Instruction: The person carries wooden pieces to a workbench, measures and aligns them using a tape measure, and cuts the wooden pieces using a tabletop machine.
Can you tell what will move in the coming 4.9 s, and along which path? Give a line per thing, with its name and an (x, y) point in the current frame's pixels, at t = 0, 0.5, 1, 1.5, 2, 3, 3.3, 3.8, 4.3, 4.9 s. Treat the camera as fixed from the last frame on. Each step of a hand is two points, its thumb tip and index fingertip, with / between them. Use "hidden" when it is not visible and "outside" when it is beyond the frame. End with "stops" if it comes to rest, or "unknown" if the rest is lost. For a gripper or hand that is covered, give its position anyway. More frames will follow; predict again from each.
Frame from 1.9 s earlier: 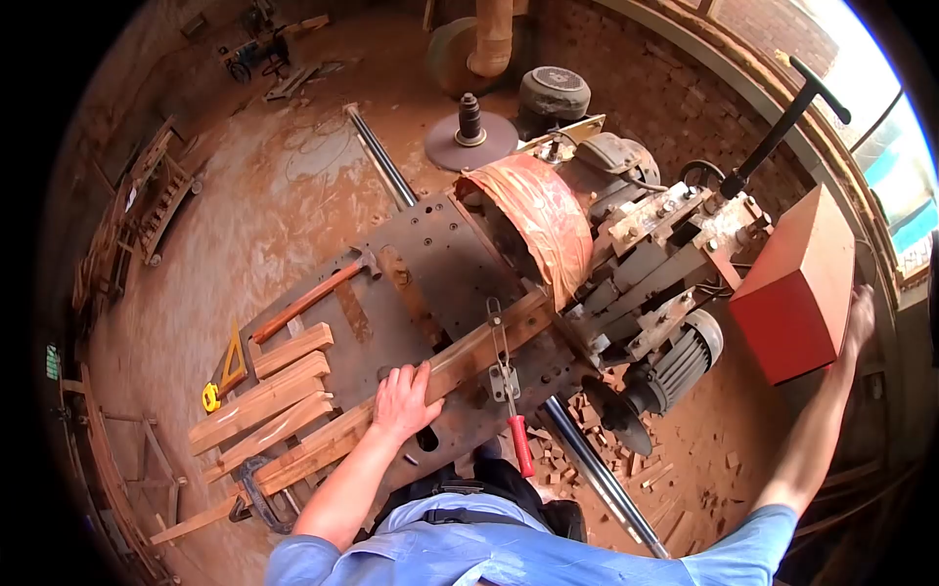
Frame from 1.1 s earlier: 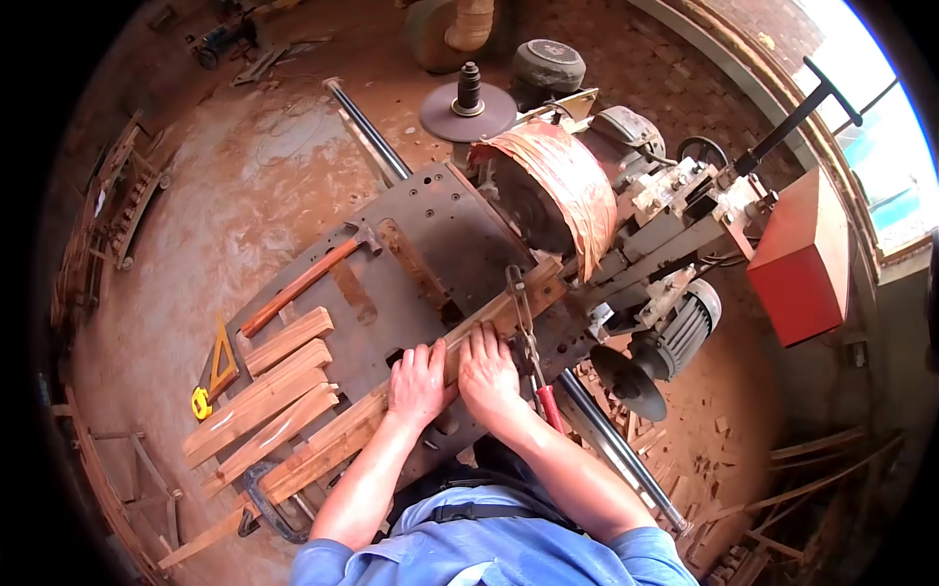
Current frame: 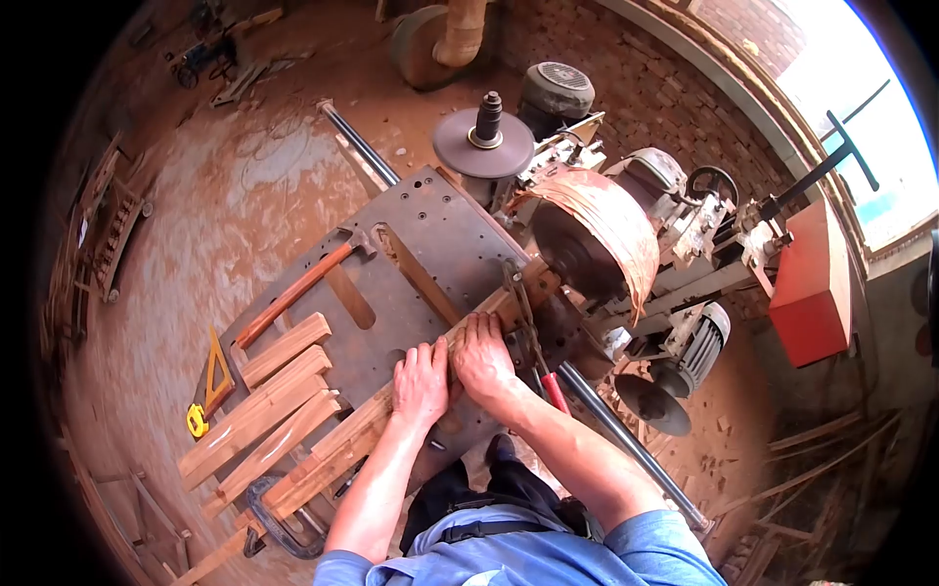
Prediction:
long curved wooden piece: (448, 344) (405, 284) (369, 238) (353, 218) (337, 198) (252, 182) (244, 268) (290, 381) (264, 464) (316, 514)
metal sliding machine table: (393, 319) (363, 274) (339, 242) (326, 230) (318, 218) (308, 253) (325, 280) (376, 334) (419, 371) (419, 371)
left hand: (451, 382)/(441, 338) (406, 321)/(392, 279) (368, 278)/(359, 238) (350, 252)/(341, 216) (320, 209)/(319, 212) (219, 259)/(202, 233) (211, 370)/(195, 336) (284, 493)/(273, 470) (295, 544)/(278, 515) (284, 539)/(278, 511)
right hand: (463, 351)/(469, 324) (414, 292)/(422, 267) (374, 250)/(384, 232) (357, 230)/(367, 211) (343, 218)/(345, 193) (323, 247)/(324, 238) (352, 289)/(351, 276) (436, 384)/(427, 363) (542, 476)/(562, 440) (666, 453)/(661, 426)

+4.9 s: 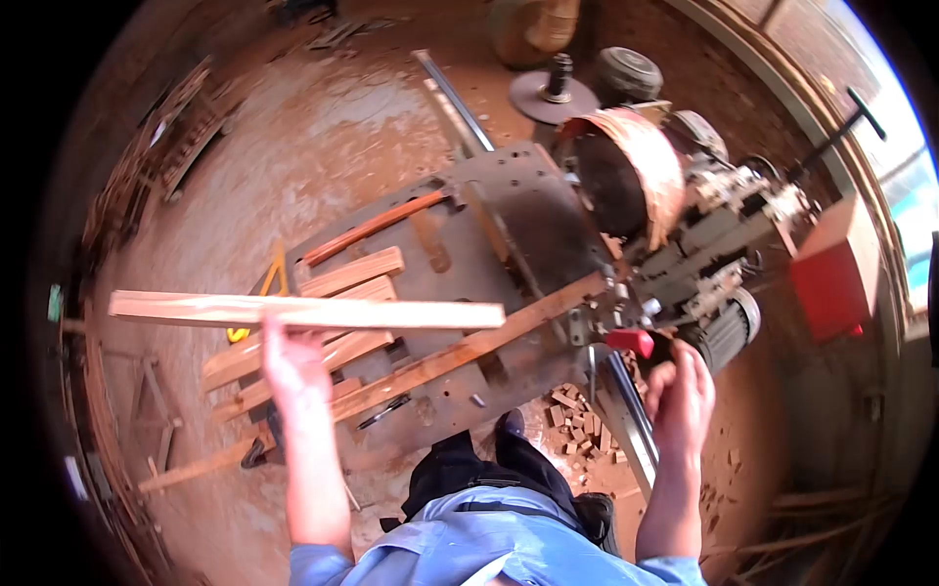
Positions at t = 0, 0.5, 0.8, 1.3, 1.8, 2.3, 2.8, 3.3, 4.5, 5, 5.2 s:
long curved wooden piece: (305, 312) (379, 342) (420, 330) (464, 324) (462, 327) (516, 319) (510, 307) (482, 270) (426, 148) (405, 120) (398, 113)
metal sliding machine table: (448, 286) (448, 286) (448, 286) (448, 286) (448, 286) (448, 286) (464, 279) (450, 252) (412, 172) (399, 149) (388, 147)
left hand: (264, 315)/(275, 301) (379, 354)/(377, 335) (399, 378)/(381, 335) (467, 338)/(454, 323) (452, 333)/(448, 335) (466, 377)/(457, 336) (460, 371)/(453, 329) (437, 331)/(432, 289) (387, 204)/(386, 170) (378, 152)/(374, 138) (383, 132)/(380, 140)
right hand: (656, 357)/(658, 337) (419, 346)/(404, 319) (465, 331)/(457, 313) (506, 318)/(504, 292) (501, 331)/(504, 297) (537, 325)/(544, 299) (537, 315)/(548, 294) (514, 276)/(525, 258) (451, 156)/(460, 147) (439, 133)/(446, 124) (427, 135)/(432, 112)

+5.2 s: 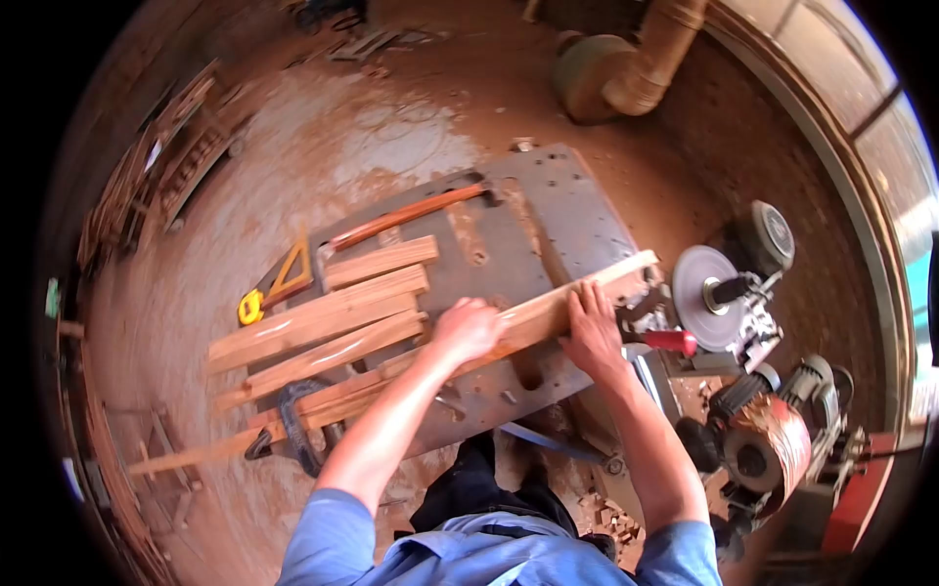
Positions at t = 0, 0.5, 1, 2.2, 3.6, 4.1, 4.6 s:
long curved wooden piece: (534, 308) (474, 283) (352, 409) outside stops
metal sliding machine table: (477, 286) (474, 299) (483, 308) (544, 467) stops
yellow tape measure: (251, 308) (251, 308) (251, 308) (322, 443) outside outside outside
left hand: (504, 325)/(492, 323) (491, 293)/(457, 282) (301, 446)/(284, 418) (331, 524)/(308, 498) outside outside outside
right hand: (566, 333)/(574, 293) (506, 366)/(511, 321) (508, 382)/(510, 342) (601, 549)/(605, 540) (586, 580)/(582, 575) (584, 575)/(581, 568) (591, 571)/(585, 563)

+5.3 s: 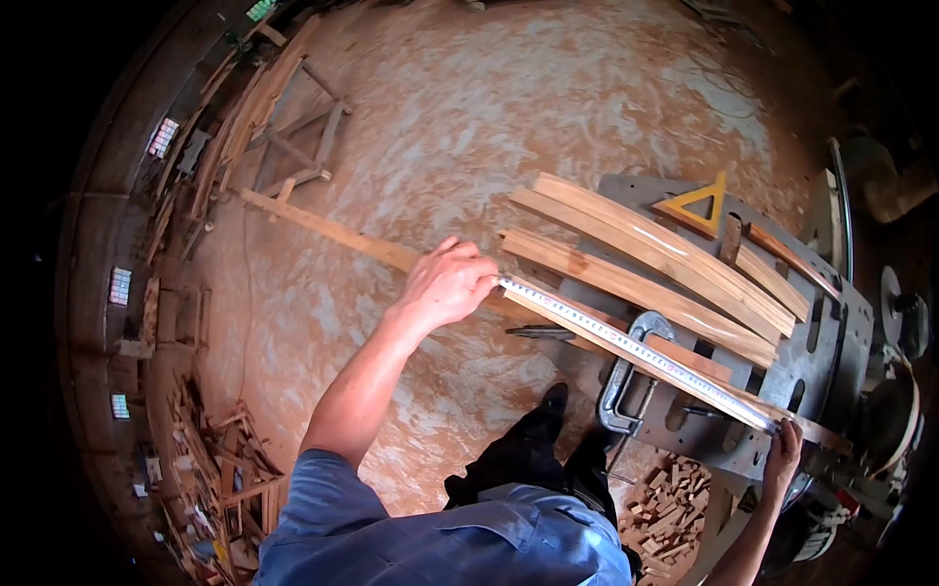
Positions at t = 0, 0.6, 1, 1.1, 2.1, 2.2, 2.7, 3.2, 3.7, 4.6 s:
long curved wooden piece: (643, 356) (643, 356) (643, 356) (643, 356) (643, 356) (643, 356) (643, 356) (668, 339) (807, 379) (797, 417)
yellow tape measure: (480, 277) (619, 307) (635, 174) (639, 184) (623, 191) stops
claw hammer with wooden handle: (797, 261) (797, 261) (797, 261) (797, 261) (810, 269) (828, 252) (537, 266) (417, 370) (458, 377) (458, 374)
left hand: (489, 279)/(488, 279) (641, 328)/(633, 276) (646, 186)/(639, 173) (648, 192)/(641, 181) (800, 261)/(798, 250) (809, 252)/(806, 238) (557, 298)/(546, 283) (435, 354)/(429, 363) (478, 361)/(473, 365) (479, 349)/(474, 356)
right hand: (778, 438)/(783, 422) (738, 397)/(749, 382) (729, 421)/(742, 407) (742, 439)/(748, 428) outside outside (748, 473)/(775, 438) (714, 417)/(730, 401) (738, 476)/(745, 464) (737, 486)/(742, 477)

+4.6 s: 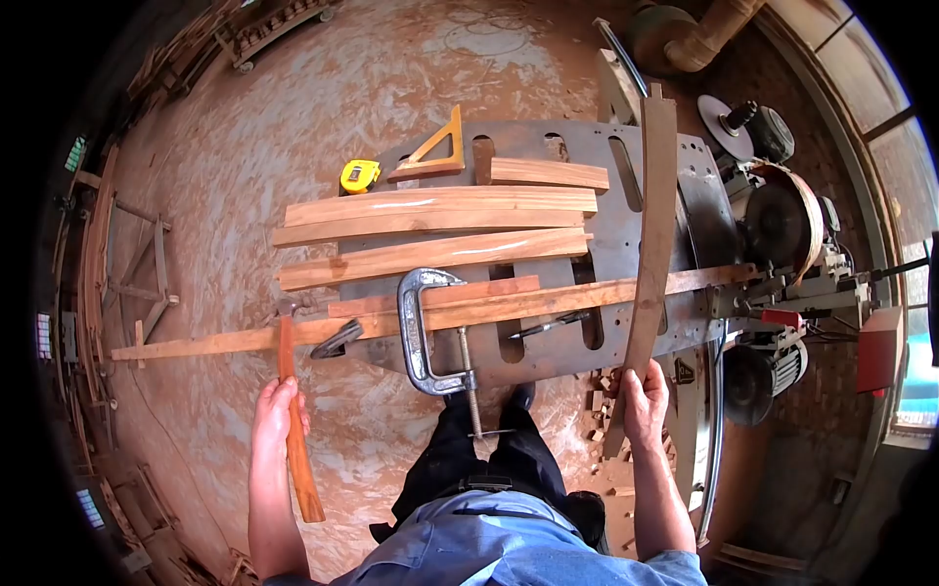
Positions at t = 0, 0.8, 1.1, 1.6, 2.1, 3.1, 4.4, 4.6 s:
long curved wooden piece: (656, 271) (651, 306) (649, 316) (648, 307) (530, 310) (459, 300) (593, 255) (614, 270)
claw hammer with wooden handle: (292, 410) (455, 185) (519, 132) (540, 142) (548, 163) stops
left hand: (292, 379)/(295, 388) (439, 212)/(424, 186) (520, 149)/(507, 135) (555, 150)/(554, 138) (521, 314)/(542, 269) (432, 362)/(414, 344) (599, 287)/(588, 250) (626, 284)/(623, 255)
right hand: (625, 372)/(627, 360) (660, 395)/(661, 385) (660, 397)/(662, 391) (656, 381)/(662, 373) (622, 339)/(634, 303) (471, 406)/(460, 423) (607, 312)/(624, 289) (616, 319)/(629, 291)

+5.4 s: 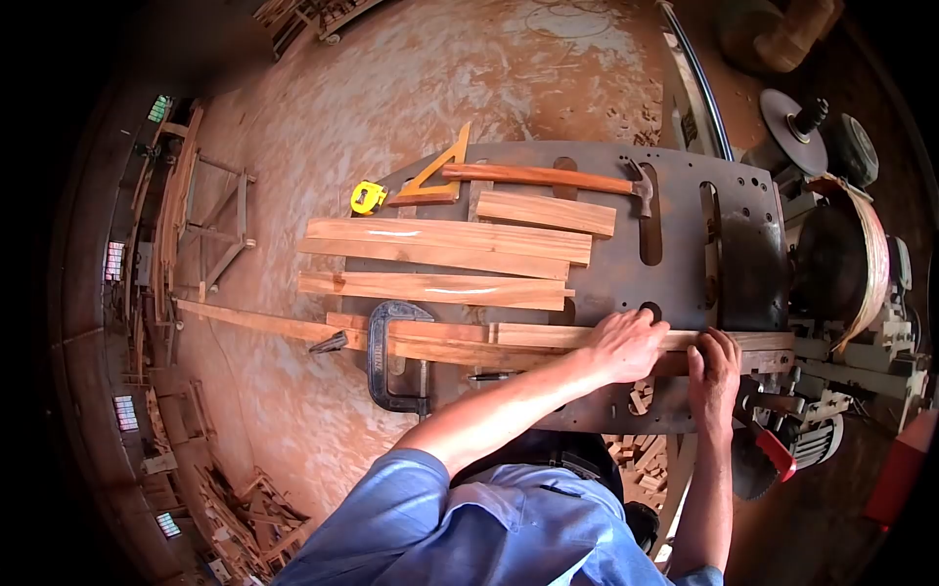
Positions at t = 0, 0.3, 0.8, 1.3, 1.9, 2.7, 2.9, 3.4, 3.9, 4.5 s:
long curved wooden piece: (646, 340) (651, 341) (703, 353) (710, 351) (713, 316) (712, 268) (708, 250) (695, 189) (691, 129) (672, 79)
metal sliding machine table: (605, 278) (605, 278) (605, 278) (641, 267) (639, 246) (634, 212) (632, 202) (631, 167) (624, 128) (619, 96)
left hand: (658, 348)/(657, 332) (664, 342)/(657, 335) (666, 345)/(665, 337) (646, 388)/(672, 342) (648, 351)/(674, 306) (650, 304)/(674, 257) (651, 286)/(674, 239) (653, 216)/(669, 174) (642, 152)/(656, 117) (641, 82)/(638, 65)
right hand: (694, 352)/(706, 337) (695, 352)/(707, 337) (695, 380)/(726, 350) (727, 369)/(743, 349) (731, 337)/(748, 319) (729, 292)/(749, 273) (728, 274)/(745, 254) (722, 206)/(733, 194) (710, 145)/(719, 137) (694, 93)/(702, 88)

